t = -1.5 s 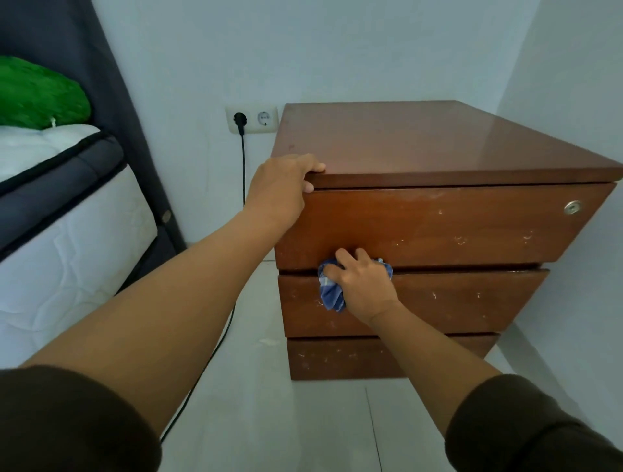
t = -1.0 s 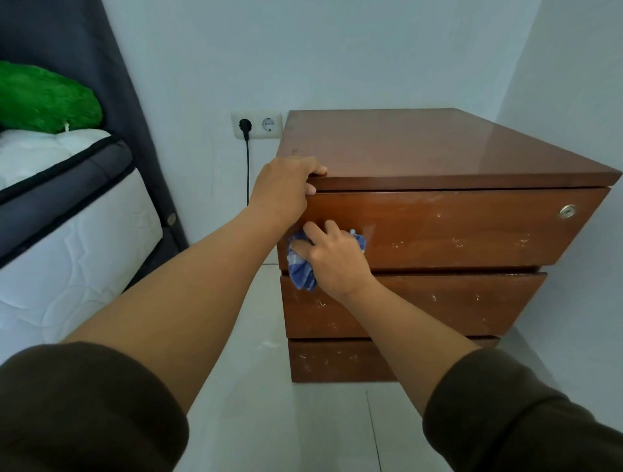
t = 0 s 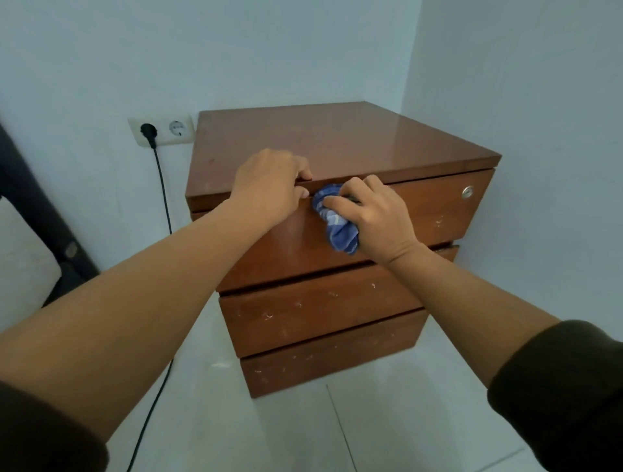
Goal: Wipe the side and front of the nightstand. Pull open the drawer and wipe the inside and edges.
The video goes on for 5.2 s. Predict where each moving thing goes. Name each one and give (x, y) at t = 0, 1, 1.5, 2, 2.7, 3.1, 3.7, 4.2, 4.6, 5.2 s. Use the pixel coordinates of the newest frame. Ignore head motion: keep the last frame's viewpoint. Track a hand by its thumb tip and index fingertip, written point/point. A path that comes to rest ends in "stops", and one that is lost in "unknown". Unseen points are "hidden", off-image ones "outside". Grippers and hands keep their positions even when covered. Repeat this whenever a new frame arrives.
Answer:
blue checkered cloth: (337, 220) (381, 207) (374, 269) (414, 221) (408, 265) (461, 193) (436, 260) (413, 301) (317, 312) (297, 311)
brown wooden drawer: (341, 300) (341, 300) (341, 300) (341, 300) (341, 300) (341, 300) (341, 300) (341, 300) (341, 300) (353, 296)
left hand: (308, 185)/(310, 169) (354, 191)/(356, 163) (360, 186)/(358, 160) (388, 182)/(383, 155) (398, 178)/(408, 145) (432, 186)/(440, 145) (424, 185)/(441, 141) (370, 222)/(395, 177) (246, 244)/(242, 171) (238, 245)/(244, 175)
right hand: (343, 204)/(333, 199) (390, 198)/(383, 196) (380, 269)/(372, 256) (417, 214)/(415, 206) (412, 270)/(409, 256) (466, 190)/(467, 185) (438, 265)/(438, 255) (418, 298)/(405, 287) (332, 311)/(310, 276) (312, 314)/(301, 272)

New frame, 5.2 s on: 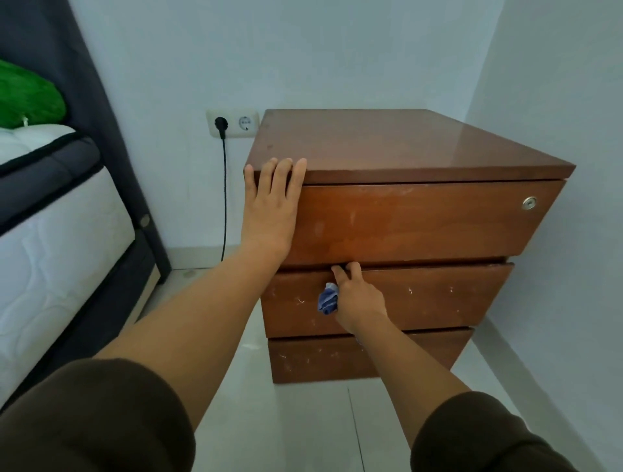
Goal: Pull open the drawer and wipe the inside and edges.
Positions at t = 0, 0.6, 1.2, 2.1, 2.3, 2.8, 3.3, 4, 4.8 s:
blue checkered cloth: (328, 299) (335, 316) (263, 298) (414, 289) (463, 286) (527, 281) (446, 333) (372, 336) (354, 312)
brown wooden drawer: (387, 298) (398, 320) (389, 321) (383, 328) (391, 330) (388, 327) (388, 328) (384, 317) (386, 301)
left hand: (283, 224)/(297, 158) (283, 222)/(298, 153) (246, 299)/(247, 279) (382, 299)/(382, 279) (427, 301)/(424, 277) (430, 305)/(439, 272) (353, 304)/(363, 272) (303, 323)/(307, 278) (275, 294)/(280, 258)
right hand: (343, 304)/(338, 262) (352, 320)/(342, 284) (272, 287)/(267, 271) (428, 291)/(419, 276) (475, 288)/(470, 277) (534, 277)/(531, 280) (457, 334)/(452, 301) (383, 344)/(386, 283) (356, 304)/(360, 298)

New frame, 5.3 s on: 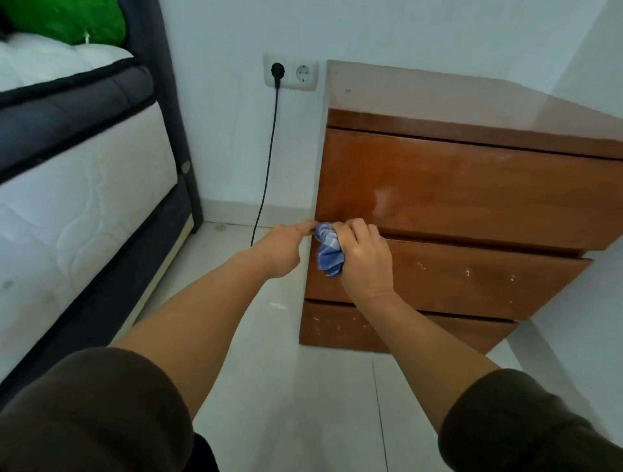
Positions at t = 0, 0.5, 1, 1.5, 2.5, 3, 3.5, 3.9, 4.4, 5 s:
blue checkered cloth: (329, 249) (313, 305) (331, 292) (355, 273) (388, 264) (377, 315) (401, 302) (430, 276) (403, 326) (474, 272)
left hand: (290, 250)/(317, 220) (289, 253)/(325, 219) (303, 246)/(328, 217) (324, 249)/(343, 217) (357, 250)/(378, 217) (361, 256)/(385, 223) (365, 262)/(388, 224) (404, 260)/(436, 229) (393, 266)/(426, 239) (438, 258)/(472, 232)
right hand: (334, 256)/(338, 236) (326, 334)/(321, 308) (342, 305)/(338, 289) (368, 281)/(364, 270) (397, 266)/(396, 263) (389, 332)/(385, 317) (406, 309)/(404, 296) (437, 278)/(438, 274) (416, 322)/(407, 312) (478, 269)/(477, 270)

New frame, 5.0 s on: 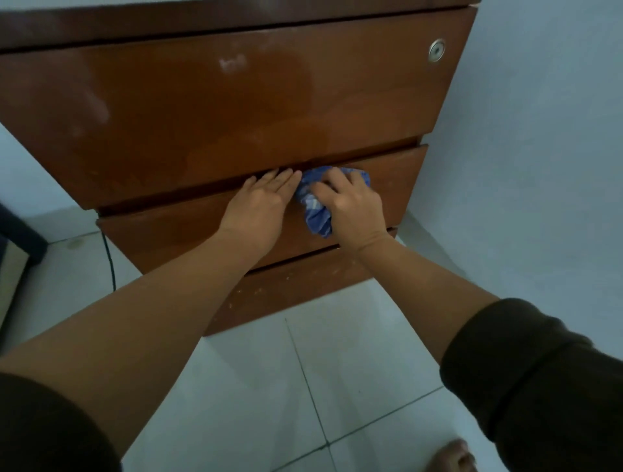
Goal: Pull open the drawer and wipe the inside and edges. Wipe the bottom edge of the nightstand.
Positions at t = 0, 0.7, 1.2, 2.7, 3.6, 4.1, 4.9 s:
blue checkered cloth: (317, 200) (320, 266) (352, 189) (390, 170) (374, 245) (331, 283) (248, 308)
left hand: (272, 199)/(297, 155) (275, 211)/(300, 162) (304, 203)/(327, 149) (351, 191)/(373, 147) (356, 187)/(378, 144) (245, 230)/(256, 173) (180, 287)/(170, 240)
right hand: (320, 195)/(319, 197) (335, 280)/(326, 266) (358, 183)/(356, 180) (396, 160)/(396, 158) (382, 241)/(375, 230) (340, 284)/(332, 276) (257, 296)/(247, 265)

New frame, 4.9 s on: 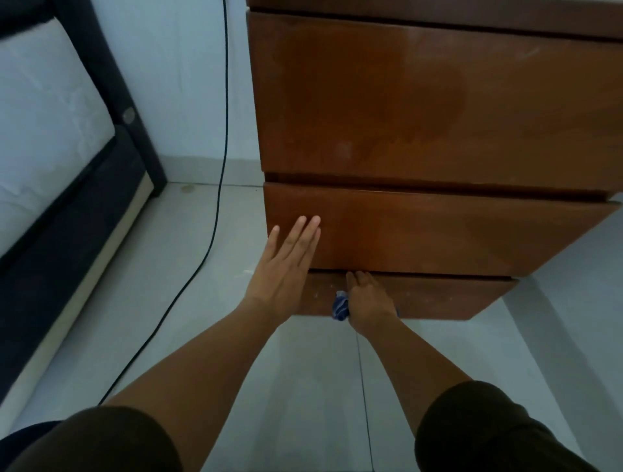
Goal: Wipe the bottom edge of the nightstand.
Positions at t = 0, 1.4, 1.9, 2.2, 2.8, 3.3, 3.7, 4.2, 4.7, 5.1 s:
blue checkered cloth: (341, 306) (347, 305) (288, 282) (293, 292) (387, 293) (482, 292) (490, 327) (426, 300) (424, 292) (414, 302)
brown wooden drawer: (404, 296) (404, 306) (398, 307) (395, 306) (385, 313) (375, 306) (384, 303) (380, 306) (379, 296) (384, 293)
left hand: (300, 266)/(314, 219) (295, 261)/(324, 223) (294, 288)/(283, 270) (280, 298)/(275, 266) (367, 310)/(376, 276) (427, 326)/(423, 279) (385, 321)/(354, 282) (358, 308)/(322, 276) (337, 317)/(326, 269) (308, 309)/(304, 265)
right hand: (354, 297)/(351, 264) (356, 310)/(352, 283) (297, 272)/(292, 256) (290, 293)/(286, 279) (398, 291)/(392, 290) (495, 297)/(487, 292) (511, 317)/(504, 319) (435, 291)/(430, 294) (427, 287)/(427, 293) (423, 305)/(426, 303)

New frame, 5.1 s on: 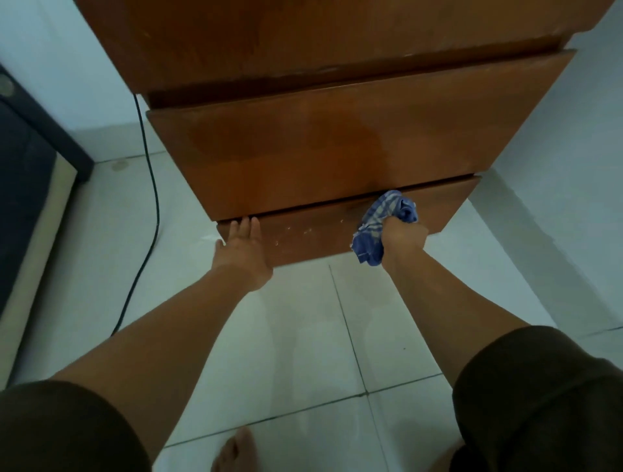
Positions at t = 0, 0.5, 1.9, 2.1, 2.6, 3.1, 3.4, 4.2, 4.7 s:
blue checkered cloth: (377, 224) (292, 217) (263, 275) (270, 262) (254, 267) (268, 263) (279, 238) (303, 250) (314, 258)
left hand: (264, 257)/(250, 212) (212, 259)/(217, 216) (215, 262)/(220, 225) (215, 265)/(224, 226) (207, 266)/(217, 229) (220, 257)/(234, 225) (238, 256)/(248, 221) (256, 258)/(265, 221) (278, 250)/(289, 210)
right hand: (386, 225)/(389, 221) (303, 219)/(293, 222) (267, 273)/(264, 269) (284, 265)/(269, 254) (263, 278)/(260, 271) (276, 270)/(273, 270) (284, 244)/(282, 240) (310, 252)/(304, 249) (325, 255)/(323, 259)

